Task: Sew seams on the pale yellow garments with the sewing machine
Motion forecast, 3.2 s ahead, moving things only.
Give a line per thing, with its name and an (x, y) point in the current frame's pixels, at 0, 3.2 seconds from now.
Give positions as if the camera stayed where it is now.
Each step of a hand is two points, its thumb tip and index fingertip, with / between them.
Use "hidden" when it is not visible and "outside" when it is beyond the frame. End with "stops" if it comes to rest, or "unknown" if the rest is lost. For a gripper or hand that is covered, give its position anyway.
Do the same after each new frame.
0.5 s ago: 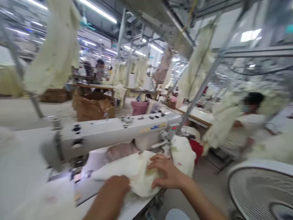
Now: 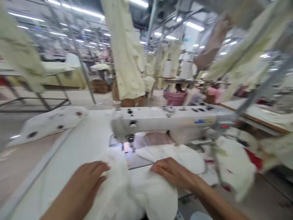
pale yellow printed garment: (112, 189) (61, 214)
cream fabric pocket piece: (153, 191) (112, 201)
left hand: (106, 181)/(110, 176) (121, 176)/(121, 163)
right hand: (155, 168)/(152, 173) (142, 204)/(134, 198)

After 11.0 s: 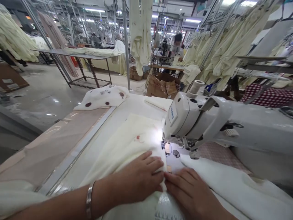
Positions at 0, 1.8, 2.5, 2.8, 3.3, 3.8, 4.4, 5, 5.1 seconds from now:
pale yellow printed garment: (126, 156) hidden (115, 204) (112, 214) (120, 217) (122, 219) outside (120, 189) (122, 183)
right hand: (176, 187)/(166, 184) outside/(171, 204) outside/(154, 219) (151, 201)/(153, 181) (161, 209)/(163, 197) outside outside outside (168, 210)/(158, 210)

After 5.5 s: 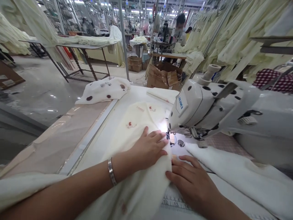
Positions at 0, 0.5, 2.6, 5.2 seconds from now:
pale yellow printed garment: (135, 165) (140, 162) (125, 171) (127, 148)
left hand: (167, 151)/(169, 143) (168, 155)/(170, 152) (123, 168)/(133, 158) (151, 145)/(154, 136)
right hand: (176, 172)/(167, 175) (181, 176)/(170, 174) (169, 208)/(167, 200) (176, 140)/(180, 141)

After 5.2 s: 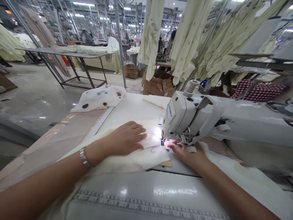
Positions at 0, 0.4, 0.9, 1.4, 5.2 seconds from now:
pale yellow printed garment: (121, 156) (128, 177) (143, 193) (144, 189) (77, 185)
left hand: (145, 152)/(149, 143) (164, 184)/(169, 182) (162, 169)/(161, 158) (160, 159)/(160, 151) (128, 162)/(129, 139)
right hand: (170, 147)/(174, 147) (182, 146)/(181, 149) (186, 152)/(182, 151) (168, 173)/(166, 151) outside

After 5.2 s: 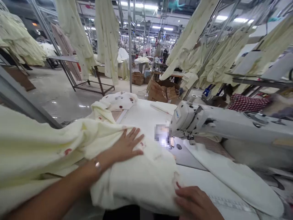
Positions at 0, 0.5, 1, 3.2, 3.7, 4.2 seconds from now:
pale yellow printed garment: (110, 162) (118, 154) (129, 150) (116, 146) (120, 144) (125, 144)
cream fabric pocket piece: (236, 178) (225, 168) (207, 191) (157, 178) (159, 176) (157, 179)
left hand: (143, 152)/(143, 136) (154, 154)/(154, 139) (196, 168)/(187, 158) (165, 147)/(165, 148) (172, 157)/(171, 144) (176, 174)/(165, 172)
right hand: (182, 211)/(176, 194) (237, 153)/(231, 147) (244, 201)/(240, 189) unknown

